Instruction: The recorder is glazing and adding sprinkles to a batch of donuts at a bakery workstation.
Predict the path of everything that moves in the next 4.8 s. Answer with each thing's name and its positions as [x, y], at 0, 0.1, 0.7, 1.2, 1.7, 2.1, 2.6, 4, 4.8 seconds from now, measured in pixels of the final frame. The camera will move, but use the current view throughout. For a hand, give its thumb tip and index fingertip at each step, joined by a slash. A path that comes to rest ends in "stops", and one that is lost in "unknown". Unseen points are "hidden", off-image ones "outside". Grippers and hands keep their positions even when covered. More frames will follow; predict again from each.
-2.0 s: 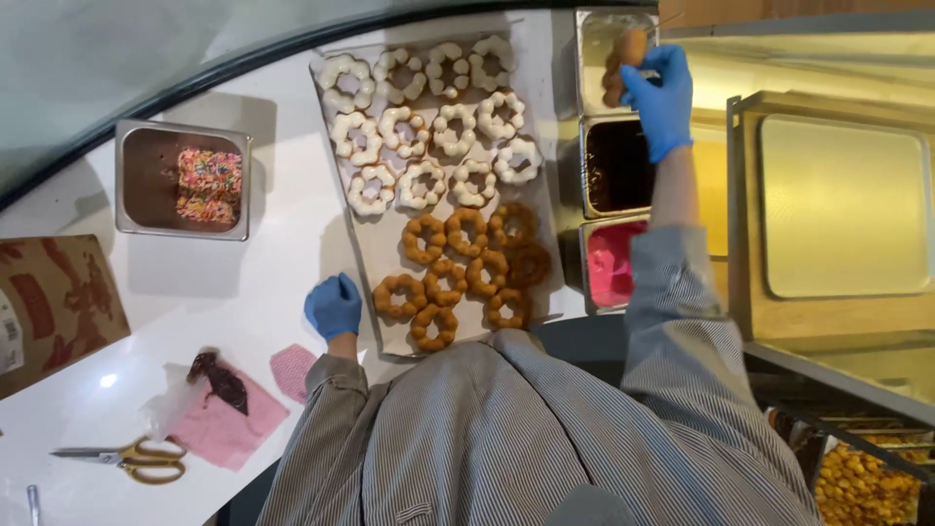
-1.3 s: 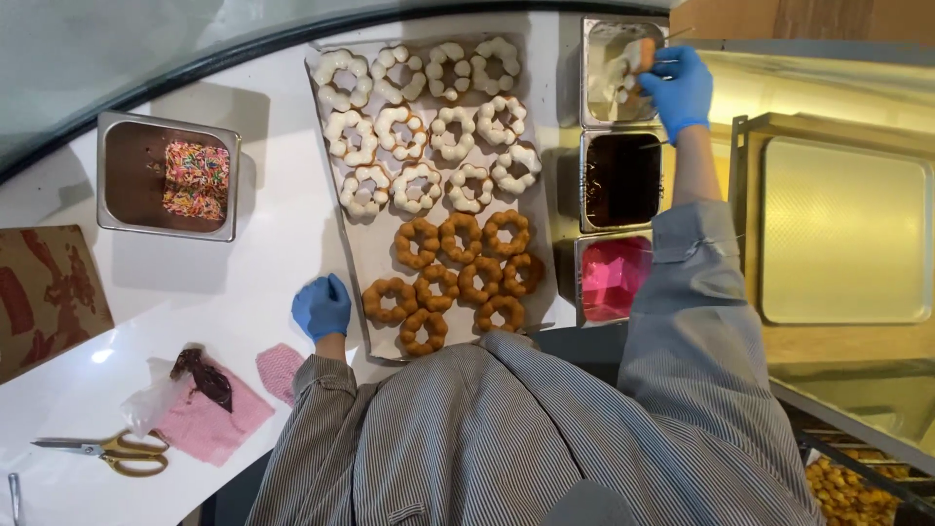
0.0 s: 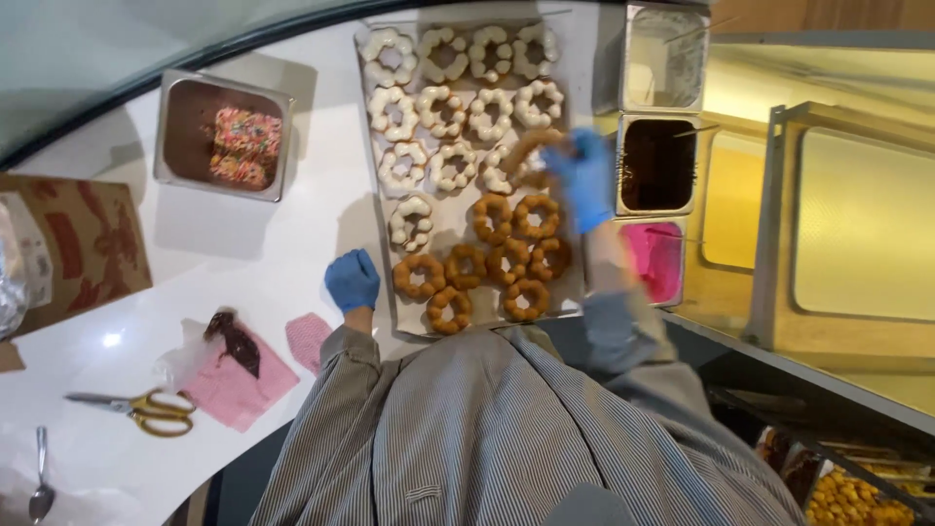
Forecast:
mochi ring donut: [535, 155] [622, 100] [656, 62] [701, 53] [452, 213] [444, 211] stops
mochi ring donut: [492, 218] [492, 218] [492, 218] [492, 218] [492, 218] [507, 204] [571, 164] [701, 40] [489, 211]
left hand: [363, 249]/[362, 262] [359, 252]/[360, 265] [362, 255]/[362, 269] [363, 250]/[363, 263] [365, 243]/[365, 257] [364, 246]/[364, 259] [380, 254]/[380, 242] [363, 239]/[360, 254] [361, 242]/[359, 258]
right hand: [546, 150]/[565, 145] [650, 86]/[663, 91] [644, 80]/[654, 64] [730, 75]/[726, 55] [475, 196]/[480, 183] [504, 205]/[527, 202] [581, 163]/[592, 158] [717, 65]/[711, 53] [536, 202]/[548, 187]

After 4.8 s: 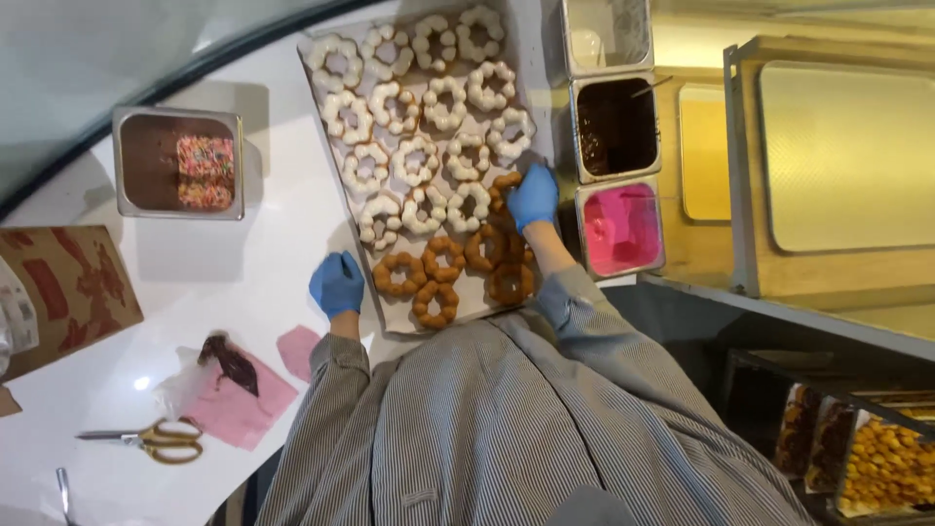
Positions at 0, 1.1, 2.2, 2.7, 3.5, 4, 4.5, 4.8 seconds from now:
mochi ring donut: [507, 193] outside [557, 129] [596, 9] [604, 61] [517, 176] stops
mochi ring donut: [399, 275] [399, 275] [399, 275] [399, 275] [399, 275] [399, 275] [386, 269] [495, 131]
right hand: [518, 183]/[528, 166] outside [551, 157]/[565, 153] [591, 25]/[597, 13] [609, 115]/[611, 92] [528, 201]/[533, 190] [392, 264]/[401, 251] [510, 153]/[533, 143]

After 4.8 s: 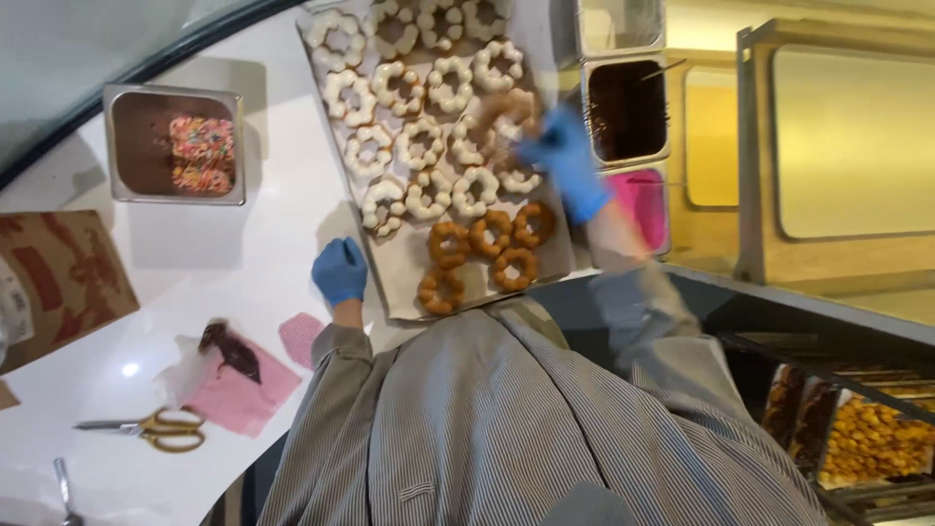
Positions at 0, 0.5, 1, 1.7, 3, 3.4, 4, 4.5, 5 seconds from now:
mochi ring donut: [505, 126] outside outside [431, 249] [420, 256] stops
mochi ring donut: [449, 244] [449, 244] [449, 244] [449, 244] [598, 54] [612, 8] outside [458, 239] [467, 236]
mochi ring donut: [492, 234] [492, 234] [492, 234] [492, 234] [492, 234] [492, 234] [492, 234] [492, 234] [510, 225]
right hand: [520, 148]/[543, 137] [610, 27]/[620, 3] [679, 6]/outside [455, 257]/[452, 246] [603, 85]/[614, 72] [605, 31]/[614, 5] [705, 11]/outside [483, 247]/[492, 236] [509, 247]/[516, 228]

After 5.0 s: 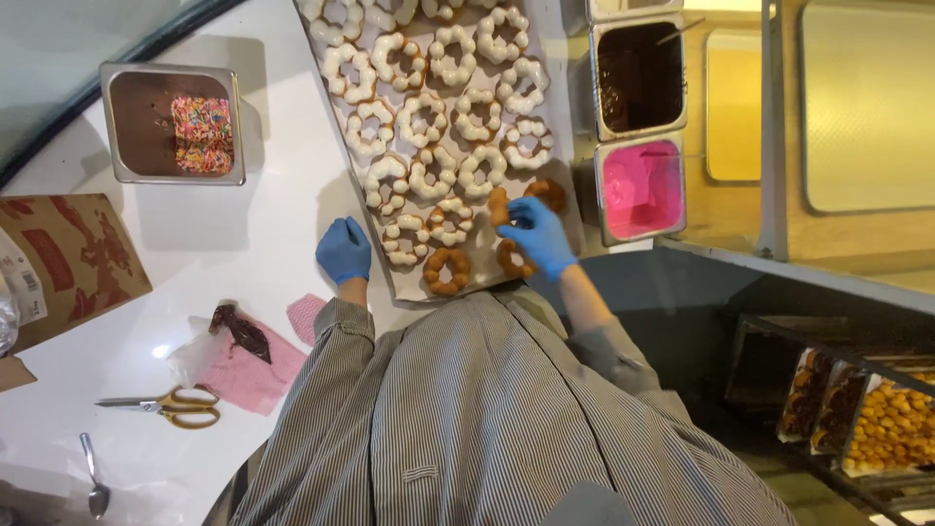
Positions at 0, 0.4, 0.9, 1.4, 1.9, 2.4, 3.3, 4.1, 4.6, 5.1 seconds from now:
mochi ring donut: [500, 207] outside outside outside [510, 204] stops
mochi ring donut: [545, 196] [545, 196] [545, 196] [545, 196] [545, 196] [552, 193] outside [570, 131] [561, 181] [561, 181]
mochi ring donut: [513, 259] [513, 259] [513, 259] [513, 259] [513, 259] [513, 259] [513, 259] [513, 259] [513, 259] [620, 132]
right hand: [500, 230]/[507, 210] outside outside outside [535, 208]/[537, 200] [543, 218]/[547, 203] outside [596, 157]/[587, 146] [538, 227]/[550, 227] [646, 153]/[654, 142]

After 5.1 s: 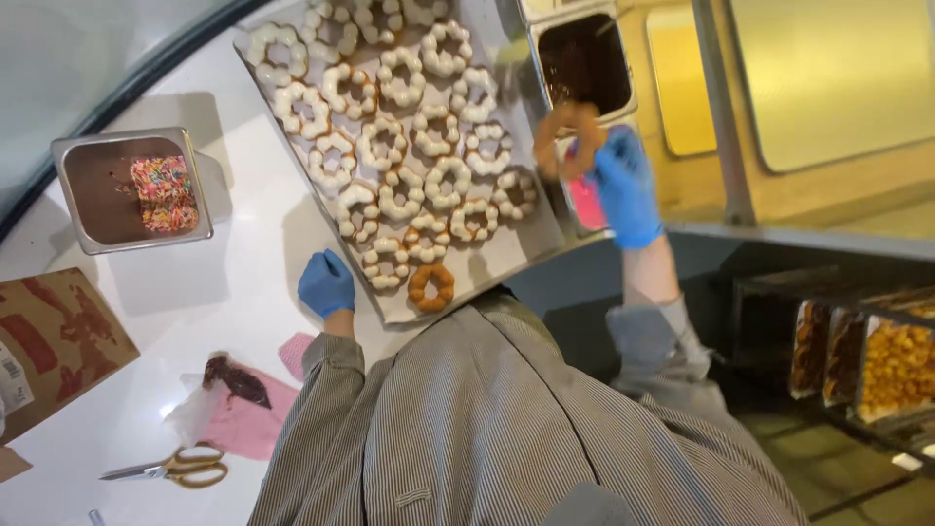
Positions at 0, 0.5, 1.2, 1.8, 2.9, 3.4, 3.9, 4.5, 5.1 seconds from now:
mochi ring donut: [567, 140] outside outside [513, 239] [513, 230] stops
mochi ring donut: [430, 288] [430, 288] [430, 288] [430, 288] outside outside outside [472, 260] [418, 249]
small pink cloth: [295, 354] [295, 354] [295, 354] [295, 354] [295, 354] [295, 354] [295, 354] [295, 354] [334, 319]
left hand: [326, 250]/[329, 266] [337, 251]/[340, 269] [334, 251]/[337, 271] [333, 242]/[333, 259] [333, 245]/[335, 261] [336, 247]/[337, 263] [336, 245]/[337, 263] [324, 247]/[340, 256] [100, 481]/[143, 453]
right hand: [599, 155]/[604, 143] outside outside [537, 237]/[533, 232] outside outside outside [503, 265]/[505, 253] [326, 298]/[327, 288]

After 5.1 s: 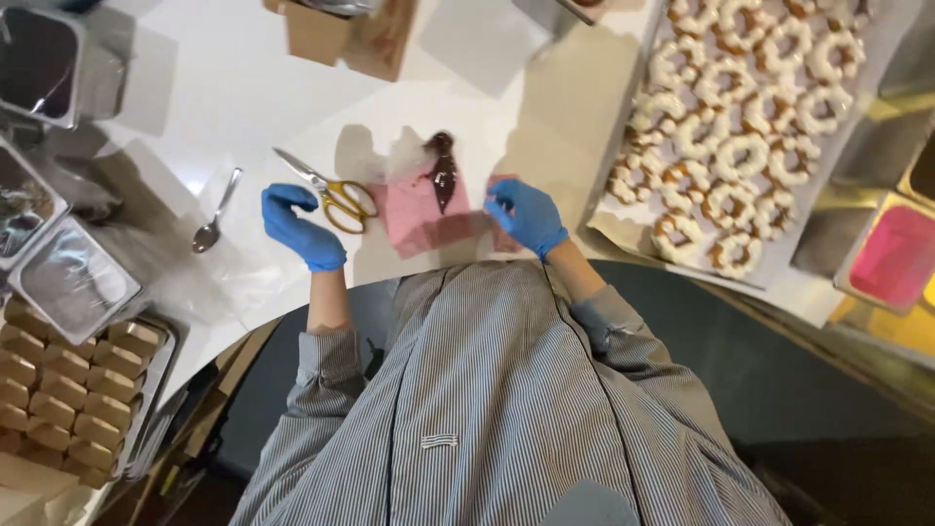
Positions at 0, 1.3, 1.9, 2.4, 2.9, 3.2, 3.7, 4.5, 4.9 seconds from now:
steel tub of rainbow sprinkles: [584, 7] outside [489, 124] [509, 106] [504, 25] [504, 25] [465, 68] [486, 127] [478, 124]
small pink cloth: [504, 212] [456, 217] stops
left hand: [271, 199]/[303, 205] [418, 91]/[421, 103] [474, 120]/[474, 134] [474, 116]/[481, 124] [460, 151]/[449, 150] [434, 179]/[427, 179] [429, 153]/[428, 158] [475, 164]/[460, 178] [476, 158]/[463, 172]
right hand: [493, 195]/[495, 189] [539, 10]/[543, 5] [496, 157]/[497, 152] [581, 84]/[575, 76] outside outside [735, 48]/[751, 29] [483, 178]/[483, 171] [550, 129]/[548, 124]

